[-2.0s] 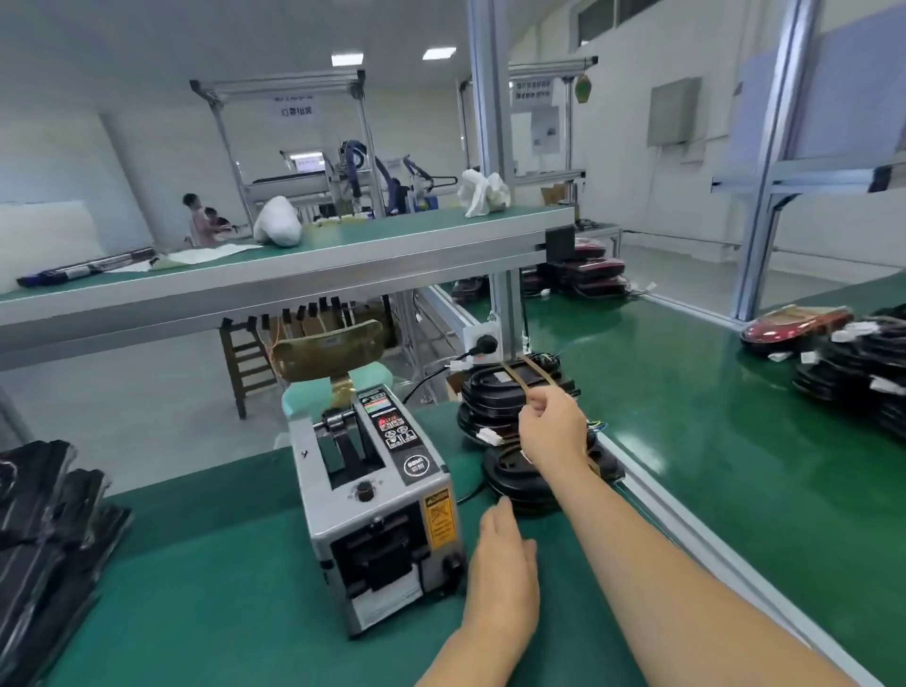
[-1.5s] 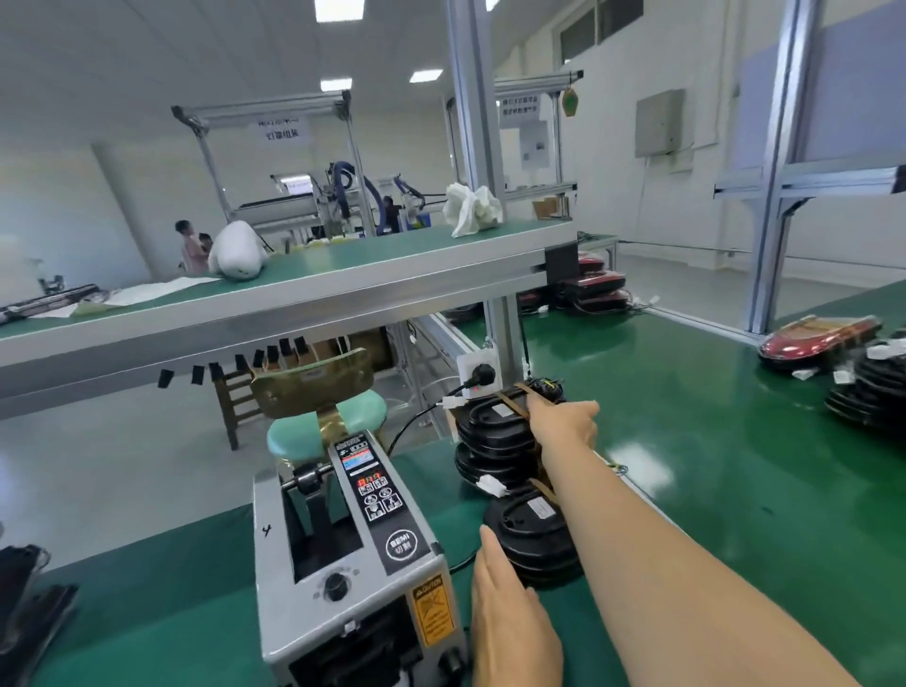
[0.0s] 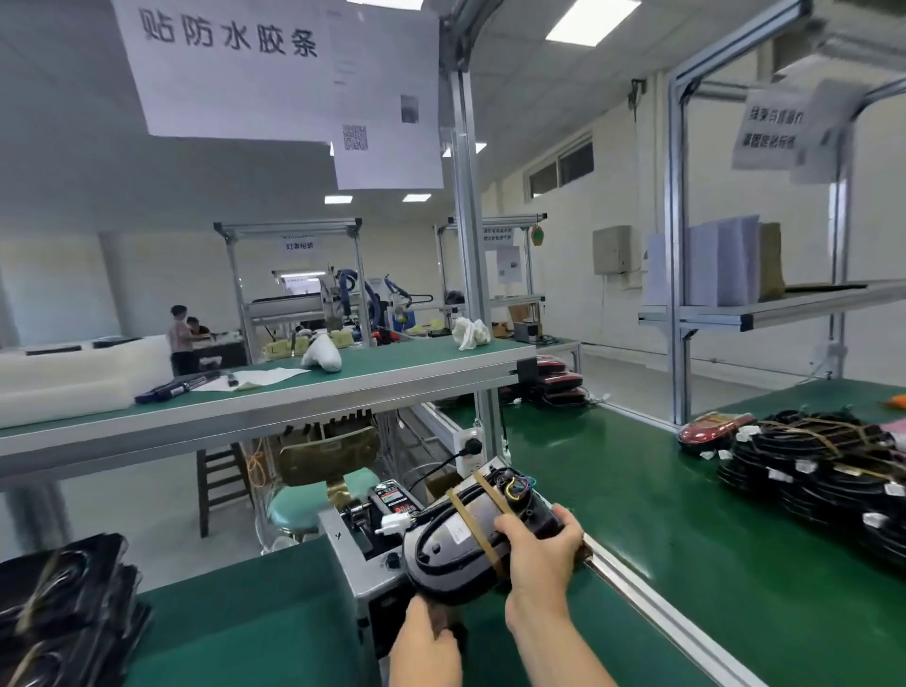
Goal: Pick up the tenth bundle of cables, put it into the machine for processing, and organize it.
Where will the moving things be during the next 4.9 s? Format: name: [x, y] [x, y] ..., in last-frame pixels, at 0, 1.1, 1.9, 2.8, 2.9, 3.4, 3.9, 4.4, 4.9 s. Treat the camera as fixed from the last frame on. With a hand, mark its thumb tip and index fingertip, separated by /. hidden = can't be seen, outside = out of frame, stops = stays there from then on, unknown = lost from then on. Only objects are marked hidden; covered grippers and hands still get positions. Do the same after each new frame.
black oval lamp unit with bundled cable and tan bands: [474, 535] outside outside outside outside outside stops
left hand: [445, 638]/[438, 597] [255, 611]/[252, 620] [247, 625]/[244, 650] [260, 633]/[272, 656] [263, 631]/[271, 654] [262, 612]/[258, 655] [264, 609]/[258, 653] [275, 607]/[260, 652] [294, 623]/[257, 657]
right hand: [496, 521]/[547, 502] [319, 686]/[327, 596] [414, 601]/[409, 619] [411, 603]/[405, 611] [378, 590]/[371, 609] [309, 627]/[295, 661] [311, 625]/[298, 665] [307, 626]/[298, 665] [347, 620]/[359, 604]

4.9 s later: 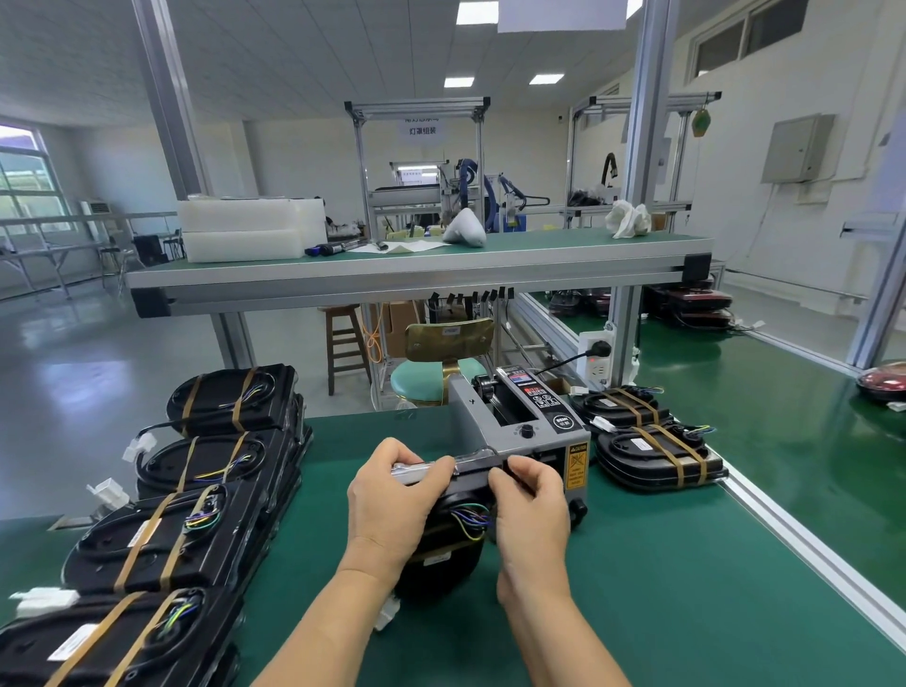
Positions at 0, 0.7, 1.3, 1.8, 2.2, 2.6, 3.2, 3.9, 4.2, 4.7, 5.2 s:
black oval lamp unit with bundled cable and tan bands: [449, 524] [436, 527] [440, 538] [444, 516] [446, 543] [450, 542] [453, 540] [451, 541] [453, 541] [435, 548] [443, 551]
left hand: [447, 459]/[418, 477] [464, 449]/[441, 462] [479, 477]/[464, 456] [415, 517]/[424, 464] [410, 551]/[417, 495] [398, 542]/[425, 507] [395, 530]/[423, 507] [390, 524]/[418, 511] [396, 507]/[415, 511] [378, 511]/[394, 506] [418, 516]/[403, 520]
right hand: [490, 469]/[503, 458] [546, 485]/[538, 485] [542, 476]/[536, 477] [494, 469]/[498, 483] [430, 505]/[426, 506] [416, 511]/[410, 509] [414, 519]/[404, 513] [410, 524]/[399, 519] [406, 530]/[393, 527] [512, 502]/[501, 487] [547, 473]/[543, 481]

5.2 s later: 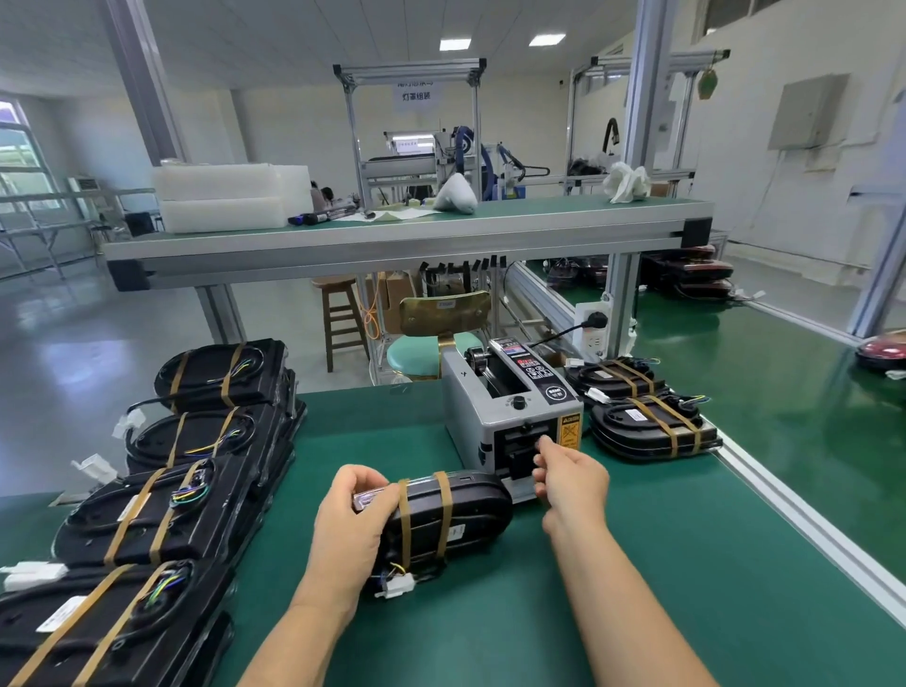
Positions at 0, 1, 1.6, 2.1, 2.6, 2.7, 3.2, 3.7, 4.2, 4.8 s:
black oval lamp unit with bundled cable and tan bands: [432, 521] [451, 528] [453, 531] [457, 530] [464, 525] [467, 525] [457, 521] [454, 522] [456, 522] [459, 515]
left hand: [406, 487]/[392, 492] [431, 471]/[441, 457] [429, 473]/[437, 464] [435, 471]/[437, 470] [455, 473]/[439, 478] [455, 471]/[440, 479] [429, 468]/[429, 474] [426, 472]/[426, 489] stops
right hand: [539, 444]/[535, 452] [470, 485]/[468, 489] [467, 484]/[465, 479] [470, 486]/[462, 485] [488, 500]/[489, 493] [494, 500]/[496, 490] [479, 494]/[485, 482] [454, 476]/[477, 473] [457, 483]/[474, 472] [471, 490]/[473, 470]

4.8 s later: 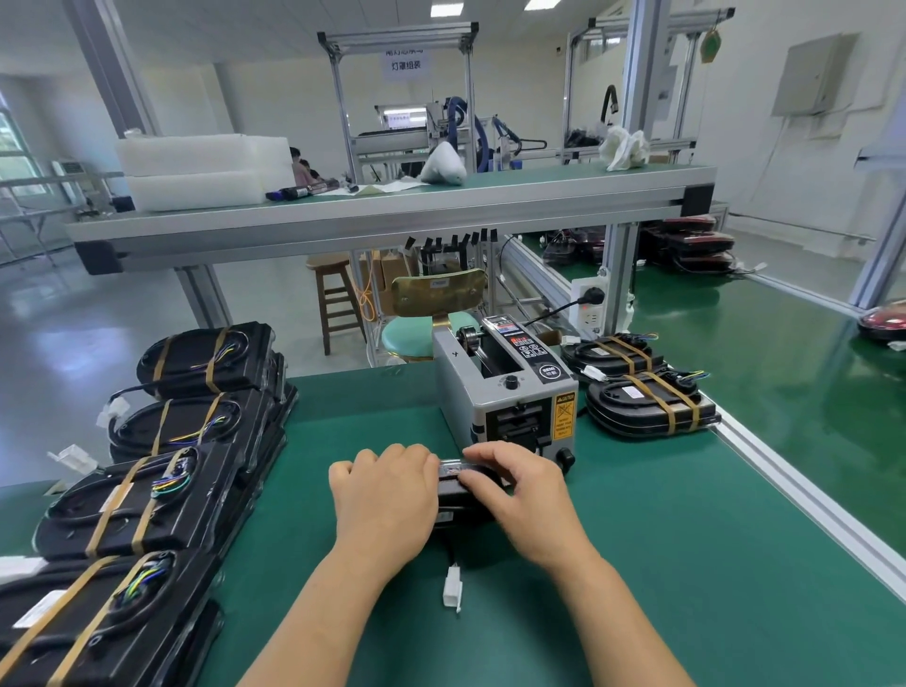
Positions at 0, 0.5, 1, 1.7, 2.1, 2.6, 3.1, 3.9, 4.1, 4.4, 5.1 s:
black oval lamp unit with bundled cable and tan bands: [450, 499] [447, 486] [404, 487] [410, 492] [412, 493] [412, 494] [416, 492] [404, 495] stops
left hand: [410, 458]/[417, 467] [463, 514]/[450, 434] [396, 519]/[401, 458] [415, 516]/[401, 465] [398, 510]/[398, 449] [408, 506]/[400, 449] [406, 505]/[411, 447] [391, 504]/[402, 444] [393, 510]/[391, 452] [383, 500]/[395, 431] [365, 499]/[356, 443]
right hand: [463, 473]/[464, 453] [462, 509]/[459, 447] [539, 431]/[534, 435] [530, 428]/[522, 431] [433, 439]/[424, 442] [421, 442]/[409, 447] [419, 440]/[408, 450] [389, 428]/[418, 419] [409, 433]/[421, 425] [429, 426]/[418, 431] [431, 510]/[436, 452]

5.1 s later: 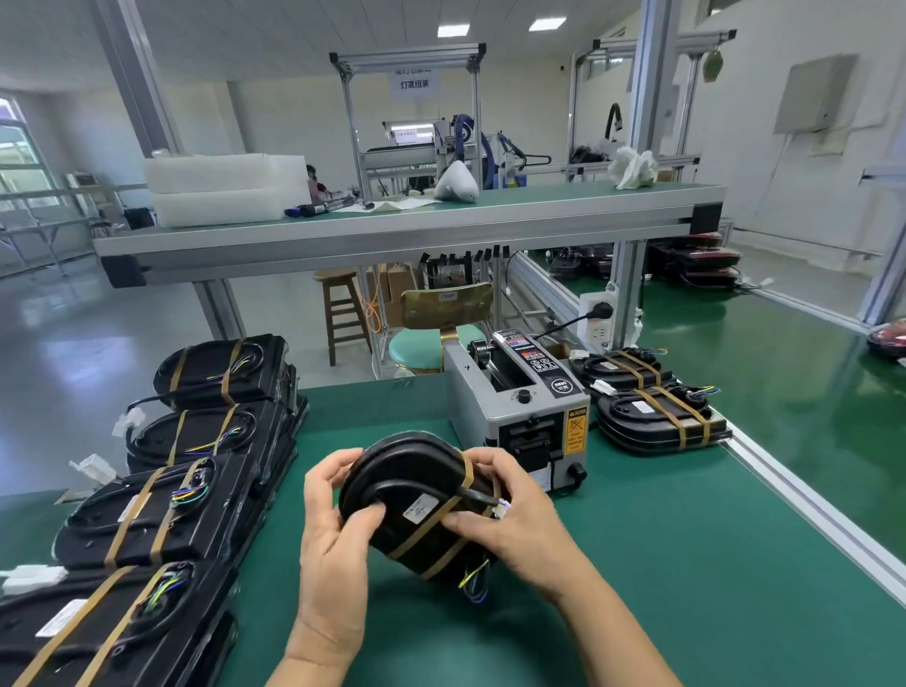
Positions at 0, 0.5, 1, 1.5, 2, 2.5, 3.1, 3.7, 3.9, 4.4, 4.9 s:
black oval lamp unit with bundled cable and tan bands: [422, 507] [445, 518] [471, 523] [471, 527] [468, 526] [460, 532] [457, 534] [456, 533] [458, 531] [465, 531] [474, 529]
left hand: [382, 511]/[374, 456] [430, 531]/[420, 482] [436, 537]/[427, 489] [438, 546]/[431, 503] [464, 547]/[455, 503] [429, 561]/[448, 507] [423, 506]/[448, 513] [424, 513]/[450, 511] [436, 510]/[452, 515] [443, 512]/[451, 518] [465, 496]/[443, 523]
right hand: [446, 523]/[451, 465] [444, 554]/[449, 457] [548, 448]/[541, 452] [541, 442]/[536, 447] [488, 465]/[481, 472] [453, 504]/[448, 540] [454, 505]/[448, 536] [457, 508]/[451, 545] [456, 509]/[450, 544] [489, 499]/[491, 473] [491, 502]/[499, 464]

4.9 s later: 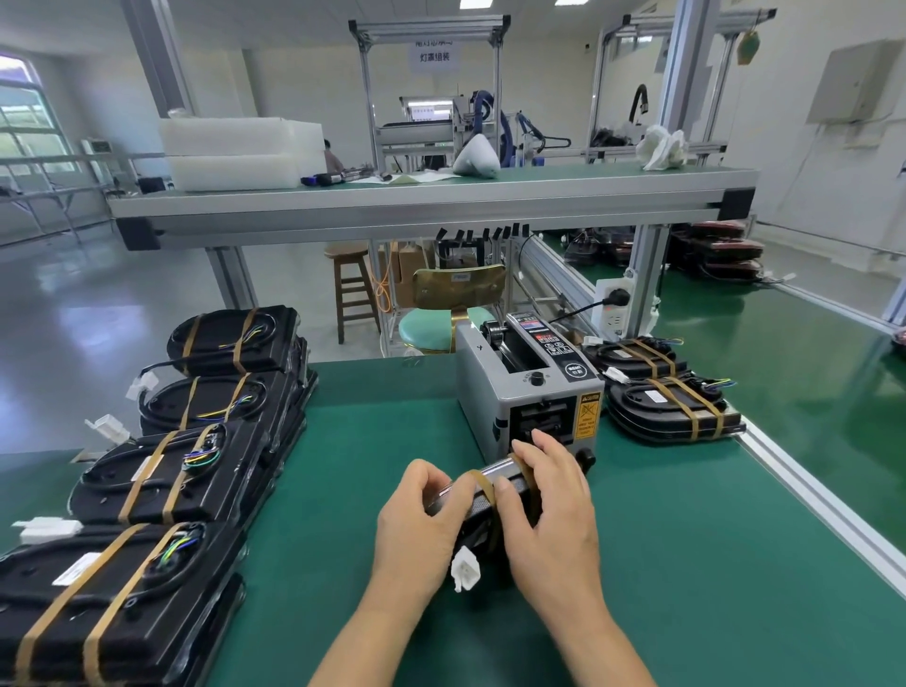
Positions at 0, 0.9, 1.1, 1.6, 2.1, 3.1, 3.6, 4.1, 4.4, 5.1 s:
black oval lamp unit with bundled cable and tan bands: [481, 507] [508, 511] [506, 510] [501, 517] [502, 514] [509, 516] [508, 516] [516, 514] [518, 511] [511, 504]
left hand: [473, 475]/[451, 500] [555, 502]/[513, 467] [548, 496]/[509, 467] [515, 464]/[508, 475] [515, 452]/[508, 476] [516, 452]/[507, 480] [532, 459]/[516, 478] [536, 464]/[518, 478] [536, 456]/[512, 482] [530, 458]/[515, 473]
right hand: [500, 481]/[510, 444] [580, 459]/[574, 445] [558, 432]/[554, 433] [553, 420]/[548, 424] [565, 441]/[569, 449] [550, 472]/[550, 484] [552, 477]/[548, 480] [553, 479]/[552, 480] [535, 454]/[551, 457] [551, 454]/[537, 471]

